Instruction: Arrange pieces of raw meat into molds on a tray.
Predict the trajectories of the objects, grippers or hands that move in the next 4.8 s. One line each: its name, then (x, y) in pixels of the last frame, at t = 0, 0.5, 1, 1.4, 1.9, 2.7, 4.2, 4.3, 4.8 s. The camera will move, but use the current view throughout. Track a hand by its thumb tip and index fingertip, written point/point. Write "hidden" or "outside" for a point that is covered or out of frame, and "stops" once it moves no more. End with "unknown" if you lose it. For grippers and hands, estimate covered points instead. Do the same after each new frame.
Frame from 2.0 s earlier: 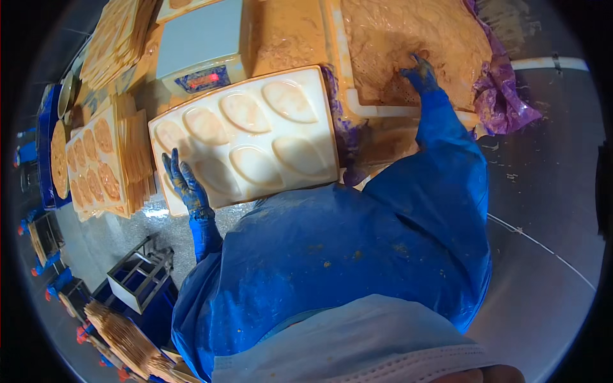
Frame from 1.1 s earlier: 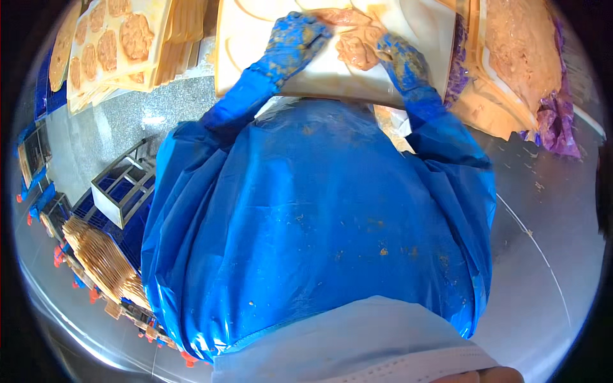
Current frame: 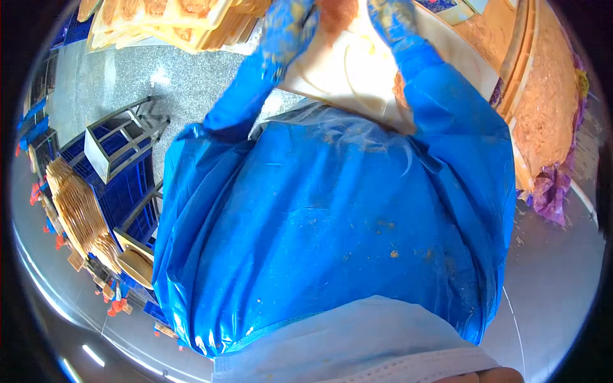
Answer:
raw meat piece: (336, 12) (348, 17) (342, 10) (336, 4) stops
raw meat piece: (399, 88) (399, 88) (399, 88) (420, 98) (418, 101) (472, 112) (469, 87) (475, 92) (475, 92)
left hand: (316, 13)/outside outside (362, 3)/outside (404, 80)/(415, 65) (409, 79)/(419, 64) (462, 67)/(461, 67) (440, 54)/(456, 52) (439, 56)/(457, 54) (418, 80)/(439, 74)
right hand: (364, 0)/outside (343, 54)/(326, 37) (457, 85)/(450, 73) (426, 75)/(430, 68) (417, 78)/(422, 74) (444, 104)/(446, 88) (460, 85)/(464, 73) (456, 100)/(460, 86) (420, 96)/(429, 90)

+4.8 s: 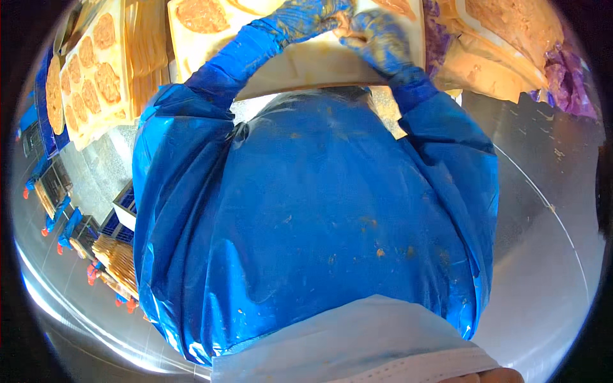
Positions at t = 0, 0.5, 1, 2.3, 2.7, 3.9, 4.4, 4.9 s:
raw meat piece: (343, 22) (335, 10) outside outside outside stops
raw meat piece: hidden hidden hidden hidden hidden hidden (460, 37) (401, 60)
left hand: (333, 24)/(347, 4) outside outside outside (317, 12)/outside outside outside (390, 36)/(391, 37)
right hand: (345, 37)/(352, 25) outside outside (337, 22)/(328, 2) (329, 28)/outside (483, 24)/(492, 11) outside (389, 72)/(369, 62)

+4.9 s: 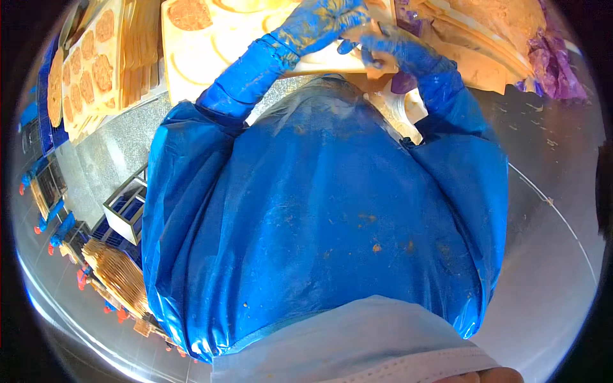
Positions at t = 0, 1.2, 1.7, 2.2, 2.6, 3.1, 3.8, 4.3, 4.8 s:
raw meat piece: (372, 46) (355, 35) stops
raw meat piece: hidden hidden hidden outside (295, 29) (277, 37) (290, 44) (292, 39) (292, 39)
left hand: (358, 22)/(361, 24) (343, 49)/(359, 16) (340, 43)/(353, 19) (296, 12)/outside (304, 37)/(294, 19) (275, 25)/(277, 22) (283, 56)/(284, 23) (283, 77)/(290, 45) (304, 70)/(312, 29)
right hand: (360, 58)/(340, 50) (499, 21)/(506, 20) (490, 33)/(492, 28) outside (309, 35)/(309, 20) (303, 41)/(300, 23) (325, 60)/(315, 42) (318, 79)/(310, 55) outside

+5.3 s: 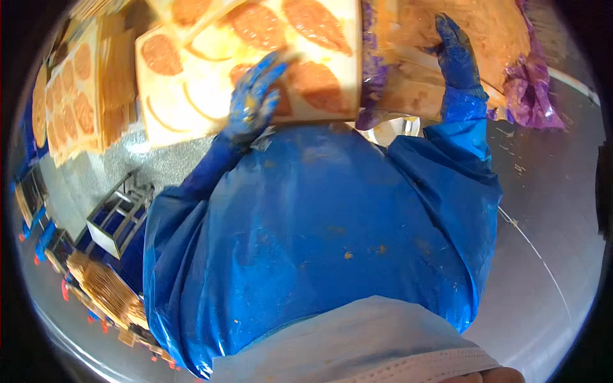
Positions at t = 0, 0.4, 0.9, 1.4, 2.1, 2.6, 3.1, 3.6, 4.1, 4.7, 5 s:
raw meat piece: (426, 36) (236, 88) (213, 93) (220, 94) (210, 97) stops
raw meat piece: hidden hidden hidden hidden hidden (281, 20) (236, 33) (208, 44) (198, 40) stops
raw meat piece: hidden hidden hidden hidden hidden hidden hidden hidden hidden (415, 26) (345, 15)
left hand: (280, 94)/(285, 64) (244, 90)/(250, 72) (207, 113)/(214, 98) (233, 92)/(223, 65) (247, 85)/(236, 54) (300, 34)/(292, 18) (207, 43)/(210, 29) (202, 43)/(191, 17) (243, 34)/(226, 7) (239, 32)/(228, 6) (284, 42)/outside
right hand: (432, 37)/(435, 20) (254, 89)/(252, 58) (238, 82)/(229, 65) (261, 123)/(245, 113) (425, 4)/outside (308, 12)/outside (249, 40)/(248, 39) (244, 56)/(242, 51) (447, 2)/outside (404, 33)/(404, 23) (373, 8)/(360, 8)

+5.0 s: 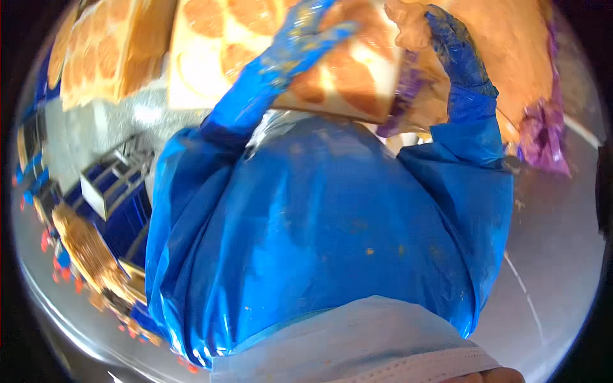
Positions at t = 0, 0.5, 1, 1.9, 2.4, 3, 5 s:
white plastic mold tray: (285, 40) (285, 40) (285, 40) (295, 45) (296, 38) outside hidden
raw meat piece: (409, 23) (185, 84) (201, 83) (196, 81) (196, 81) (196, 81) hidden
left hand: (345, 31)/outside (196, 49)/(196, 49) (201, 66)/(210, 52) (204, 51)/(186, 29) (230, 74)/(208, 47) (163, 16)/(172, 4) outside
right hand: (426, 24)/(413, 21) (233, 62)/(235, 51) (246, 81)/(234, 71) (408, 3)/outside outside (463, 21)/(429, 11) (449, 13)/(472, 5)

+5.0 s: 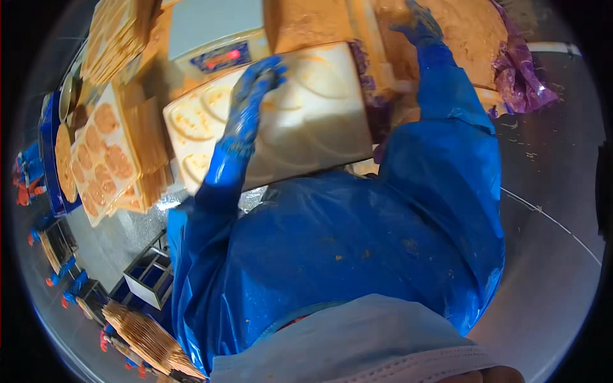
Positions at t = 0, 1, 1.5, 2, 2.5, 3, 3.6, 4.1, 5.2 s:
raw meat piece: hidden (349, 18) (268, 119) (299, 105) hidden hidden (215, 121) hidden (193, 121)
raw meat piece: hidden hidden hidden hidden (287, 102) (287, 102) (287, 102) (285, 100) (317, 109)
left hand: (270, 72)/(276, 58) (314, 25)/(331, 6) (265, 149)/(265, 135) (286, 115)/(286, 98) (203, 107)/(195, 101) (189, 105)/(178, 96) (196, 108)/(200, 98) (239, 104)/(219, 83) (311, 104)/(317, 84)
right hand: (388, 21)/(403, 1) (409, 7)/outside (294, 117)/(290, 105) (333, 96)/(327, 83) (238, 92)/(225, 87) (204, 100)/(202, 93) (230, 113)/(220, 107) (258, 114)/(249, 108) (328, 99)/(326, 86)

